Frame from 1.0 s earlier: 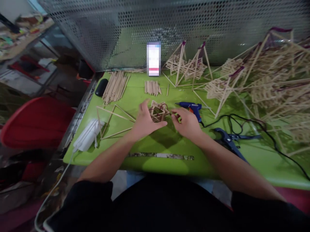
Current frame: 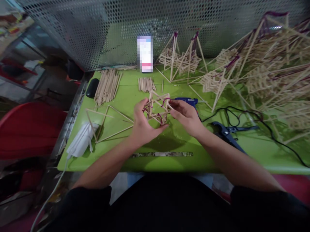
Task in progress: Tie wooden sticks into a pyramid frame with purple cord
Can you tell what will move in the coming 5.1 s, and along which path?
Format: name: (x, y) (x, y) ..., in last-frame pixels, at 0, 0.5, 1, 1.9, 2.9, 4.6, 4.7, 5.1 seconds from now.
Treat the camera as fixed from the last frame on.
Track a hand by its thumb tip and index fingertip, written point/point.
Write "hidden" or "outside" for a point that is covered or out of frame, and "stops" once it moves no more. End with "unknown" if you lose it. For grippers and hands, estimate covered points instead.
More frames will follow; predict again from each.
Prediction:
star-shaped stick lattice with purple cord: (158, 108) (159, 108) (162, 109) (162, 112) (163, 105) hidden (161, 118) (156, 120)
wooden stick pyramid frame: (106, 123) (106, 123) (106, 123) (106, 123) (107, 122) (154, 125) stops
left hand: (170, 132)/(145, 100) (170, 130)/(153, 109) (170, 131)/(153, 105) (171, 131)/(157, 104) (90, 94)/(88, 107) (151, 113)/(154, 107) (152, 112)/(155, 106) (139, 116)/(132, 115)
right hand: (168, 109)/(167, 105) (168, 109)/(167, 107) (175, 104)/(174, 101) (171, 111)/(174, 104) (172, 104)/(177, 102) unknown

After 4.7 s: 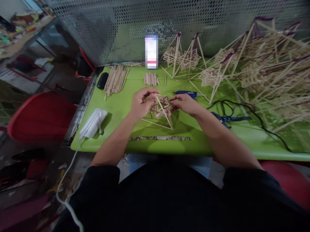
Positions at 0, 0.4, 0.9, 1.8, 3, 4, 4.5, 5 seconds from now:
star-shaped stick lattice with purple cord: (163, 108) (158, 109) (157, 109) stops
left hand: (157, 95)/(159, 94) (145, 99)/(140, 99) (146, 106)/(143, 104) (143, 103)/(143, 99) unknown
right hand: (167, 103)/(170, 104) (167, 108)/(165, 102) (165, 108)/(164, 102) (164, 107)/(164, 101) (164, 102)/(170, 104) (163, 100)/(169, 103) (164, 104)/(161, 101) (165, 109)/(157, 106)

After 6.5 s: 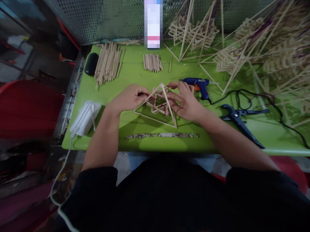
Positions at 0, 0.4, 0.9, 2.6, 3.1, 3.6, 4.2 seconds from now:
left hand: (150, 97)/(152, 101) (148, 97)/(152, 98) (152, 95)/(152, 104) (156, 117)/(158, 80) (154, 117)/(157, 80) unknown
right hand: (169, 102)/(162, 99) (174, 99)/(165, 94) (170, 107)/(163, 107) (173, 107)/(168, 89) unknown

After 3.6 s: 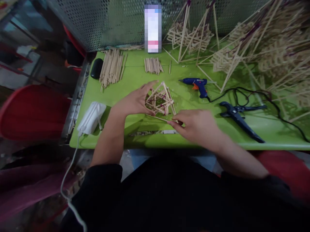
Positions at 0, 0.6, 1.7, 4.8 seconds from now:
right hand: (168, 121)/(175, 125) (164, 114)/(168, 118) (191, 108)/(190, 112) (175, 89)/(176, 89)

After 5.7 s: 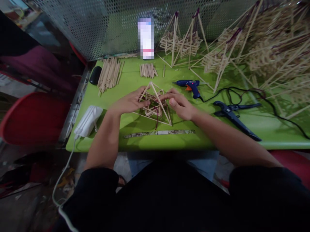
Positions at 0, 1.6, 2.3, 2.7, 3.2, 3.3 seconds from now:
star-shaped stick lattice with purple cord: (154, 105) (154, 106) (154, 106) (154, 104) (158, 99) (159, 100)
wooden stick pyramid frame: (152, 106) (156, 106) (155, 106) (157, 106) (160, 103) (161, 104)
left hand: (152, 103)/(152, 87) (149, 113)/(153, 87) (153, 122)/(154, 84) (153, 118)/(152, 81) (158, 113)/(154, 78) (159, 114)/(155, 79)
right hand: (168, 101)/(158, 104) (163, 104)/(167, 106) (167, 103)/(171, 101) (166, 108)/(166, 108) (170, 103)/(171, 103) (169, 104)/(172, 104)

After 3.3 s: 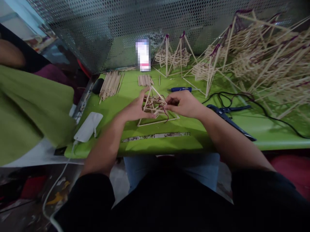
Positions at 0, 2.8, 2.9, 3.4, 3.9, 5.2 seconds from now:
left hand: (155, 118)/(151, 87) (154, 112)/(156, 91) (155, 111)/(156, 91) (159, 106)/(157, 94) stops
right hand: (164, 108)/(166, 108) (166, 100)/(159, 104) (165, 99)/(160, 104) (163, 107)/(166, 105) stops

